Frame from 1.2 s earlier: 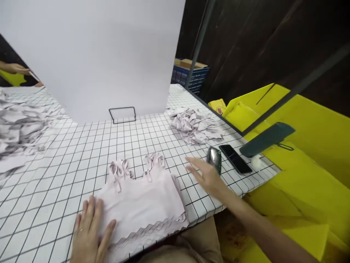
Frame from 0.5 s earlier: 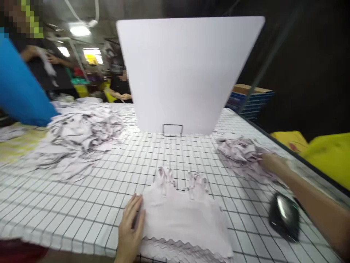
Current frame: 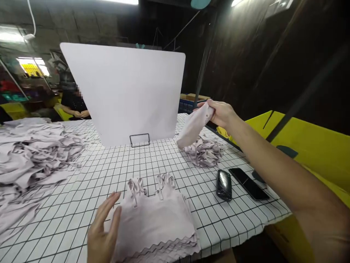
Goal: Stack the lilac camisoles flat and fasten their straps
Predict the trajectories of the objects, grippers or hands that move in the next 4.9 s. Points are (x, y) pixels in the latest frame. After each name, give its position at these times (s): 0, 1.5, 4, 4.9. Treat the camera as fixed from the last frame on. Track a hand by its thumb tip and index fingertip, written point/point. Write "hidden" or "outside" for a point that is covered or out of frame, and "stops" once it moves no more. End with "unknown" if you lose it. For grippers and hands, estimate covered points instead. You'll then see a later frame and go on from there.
lilac camisole: (195, 126) (165, 159) (150, 152) (121, 157)
left hand: (122, 207)/(121, 194) (143, 163)/(143, 157) (119, 106)/(135, 114) (117, 124)/(122, 131)
right hand: (204, 96)/(197, 105) (168, 128)/(170, 133) (179, 129)/(178, 126) (191, 150)/(189, 143)

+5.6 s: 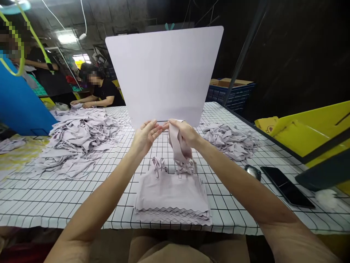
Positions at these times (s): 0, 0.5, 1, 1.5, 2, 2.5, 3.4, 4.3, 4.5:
lilac camisole: (180, 145) (180, 144) (176, 152) (163, 147) (160, 145) (169, 146) (170, 149) (174, 138) (170, 135)
left hand: (158, 117)/(155, 120) (177, 143)/(175, 141) (167, 136)/(169, 129) (150, 128)/(149, 127) (163, 143)/(160, 129) (162, 141)/(160, 135) (163, 128)/(158, 141) unknown
right hand: (166, 118)/(164, 130) (165, 111)/(159, 116) (172, 144)/(170, 151) (173, 152)/(171, 155) (161, 145)/(164, 147) (171, 127)/(174, 131) (173, 129)/(160, 141) (178, 115)/(177, 121) (206, 105)/(201, 106)

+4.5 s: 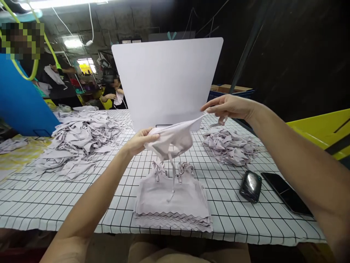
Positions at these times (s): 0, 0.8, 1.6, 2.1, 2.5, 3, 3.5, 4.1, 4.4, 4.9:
lilac camisole: (172, 139) (171, 149) (163, 152) (164, 137) (172, 125) (168, 141) (171, 186) (173, 193) (169, 190) (169, 192)
left hand: (159, 135)/(161, 133) (166, 132)/(163, 131) (171, 137)/(169, 135) unknown
right hand: (207, 111)/(202, 112) (178, 141)/(177, 139) (168, 143)/(165, 138) (197, 136)/(203, 138) (211, 111)/(218, 112) (195, 138)/(196, 139) (204, 193)/(199, 194) (191, 222)/(193, 191) (181, 170)/(177, 163) (159, 152)/(156, 154)

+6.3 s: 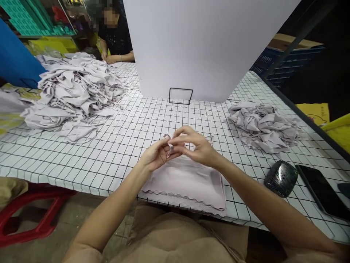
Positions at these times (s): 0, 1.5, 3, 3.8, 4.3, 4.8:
lilac camisole: (185, 180) (179, 159) (181, 178) stops
left hand: (171, 137)/(175, 140) (166, 158)/(168, 159) (167, 162)/(166, 165) stops
right hand: (175, 147)/(169, 148) (167, 153)/(162, 155) (167, 158)/(168, 161) (166, 159)/(166, 163) stops

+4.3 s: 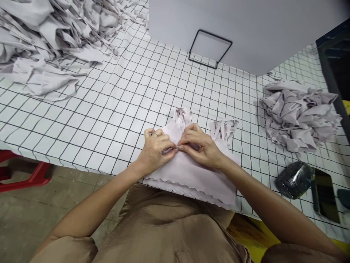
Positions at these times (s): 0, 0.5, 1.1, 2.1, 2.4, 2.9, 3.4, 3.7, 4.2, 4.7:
right hand: (178, 146)/(177, 150) (178, 146)/(177, 149) (179, 146)/(177, 149) (180, 145)/(176, 148) (179, 145)/(176, 148) (179, 145)/(176, 148) (179, 145)/(176, 148) (180, 145)/(177, 148) (181, 144)/(182, 155) (183, 127)/(188, 133)

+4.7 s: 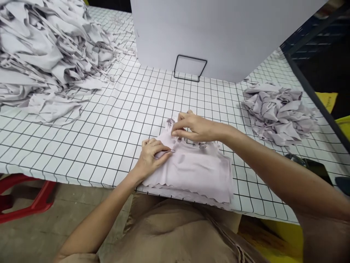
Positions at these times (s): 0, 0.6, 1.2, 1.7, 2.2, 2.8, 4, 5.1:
lilac camisole: (189, 169) (193, 167) (191, 166) (190, 165) (212, 172) (214, 180) (222, 176) (210, 173)
left hand: (171, 153)/(171, 153) (172, 152)/(169, 154) (174, 171)/(179, 150) (189, 147)/(193, 133) (241, 107)/(233, 117) (262, 105)/(252, 104) (250, 138)/(235, 132) (228, 134)/(237, 136)
right hand: (172, 135)/(178, 140) (167, 117)/(173, 123) (188, 182)/(193, 160) (231, 128)/(227, 127) (252, 117)/(237, 119) (268, 103)/(252, 97) (281, 112)/(259, 113) (234, 157)/(234, 159)

